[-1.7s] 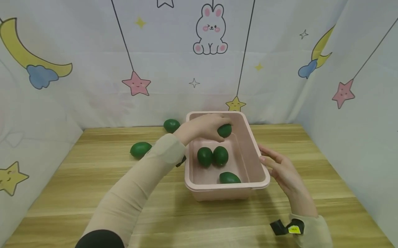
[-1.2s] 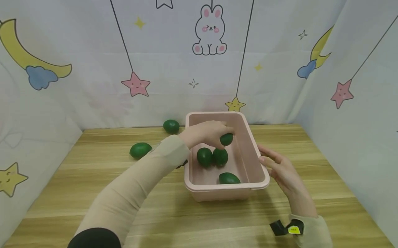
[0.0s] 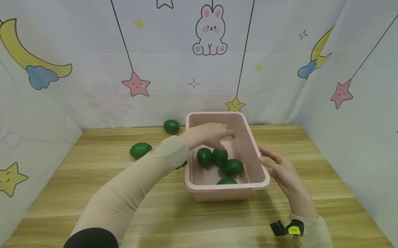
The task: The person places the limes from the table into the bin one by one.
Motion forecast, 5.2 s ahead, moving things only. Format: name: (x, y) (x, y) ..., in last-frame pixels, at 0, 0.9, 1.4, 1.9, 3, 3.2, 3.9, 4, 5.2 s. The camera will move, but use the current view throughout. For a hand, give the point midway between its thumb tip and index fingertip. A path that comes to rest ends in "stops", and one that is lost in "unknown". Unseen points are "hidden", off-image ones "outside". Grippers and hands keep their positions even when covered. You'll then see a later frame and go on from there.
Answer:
left hand: (226, 144) (220, 144) (216, 144) (210, 144) (194, 140) (190, 140) (170, 140) (167, 140) (151, 138)

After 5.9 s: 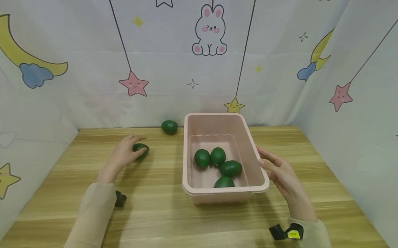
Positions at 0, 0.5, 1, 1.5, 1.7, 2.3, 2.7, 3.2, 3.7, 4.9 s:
green lime: (140, 150) (141, 150) (142, 151) (141, 153) (140, 153) (141, 154) (142, 154) (146, 153) (155, 151) (171, 137)
left hand: (144, 142) (145, 146) (145, 148) (144, 150) (143, 150) (144, 151) (145, 151) (149, 150) (156, 148) (170, 135)

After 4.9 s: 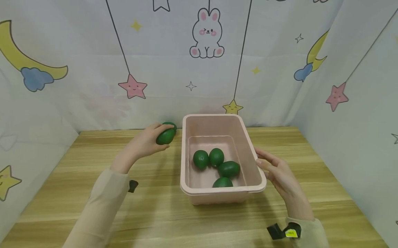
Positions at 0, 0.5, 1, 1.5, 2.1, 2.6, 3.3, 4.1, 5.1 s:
green lime: (165, 136) (170, 132) (176, 129) (179, 126) (187, 125) (195, 128) (205, 134) (215, 142) (223, 154)
left hand: (169, 136) (173, 131) (178, 129) (182, 126) (190, 125) (197, 129) (208, 136) (216, 144) (224, 155)

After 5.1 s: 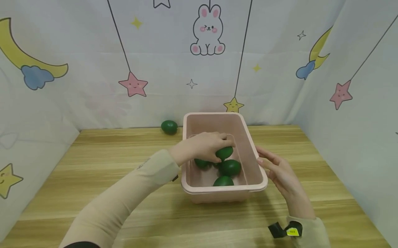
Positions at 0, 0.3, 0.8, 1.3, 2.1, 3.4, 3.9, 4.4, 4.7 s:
green lime: (224, 152) (225, 156) (228, 162) (230, 167) (230, 168) (207, 171) stops
left hand: (224, 154) (225, 158) (227, 163) (226, 167) (228, 168) (222, 165) (221, 158) (219, 152) (215, 151)

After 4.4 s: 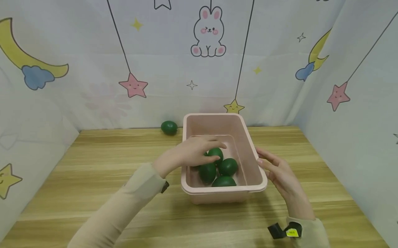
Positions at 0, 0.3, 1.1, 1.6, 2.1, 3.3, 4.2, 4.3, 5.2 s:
left hand: (219, 153) (216, 152) (199, 140) (190, 133) (179, 124) (174, 125) stops

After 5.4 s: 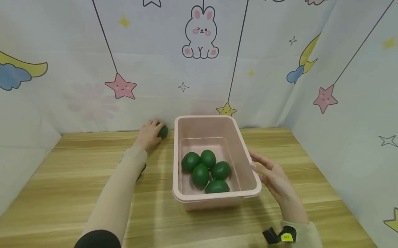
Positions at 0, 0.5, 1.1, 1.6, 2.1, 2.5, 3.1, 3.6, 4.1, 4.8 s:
green lime: (162, 131) (159, 133) (159, 135) (159, 136) (160, 136) (161, 136) (160, 137) (164, 135) (171, 130) (186, 129)
left hand: (161, 130) (159, 132) (159, 133) (160, 134) (161, 134) (161, 134) (162, 134) (166, 130) (173, 126) (186, 125)

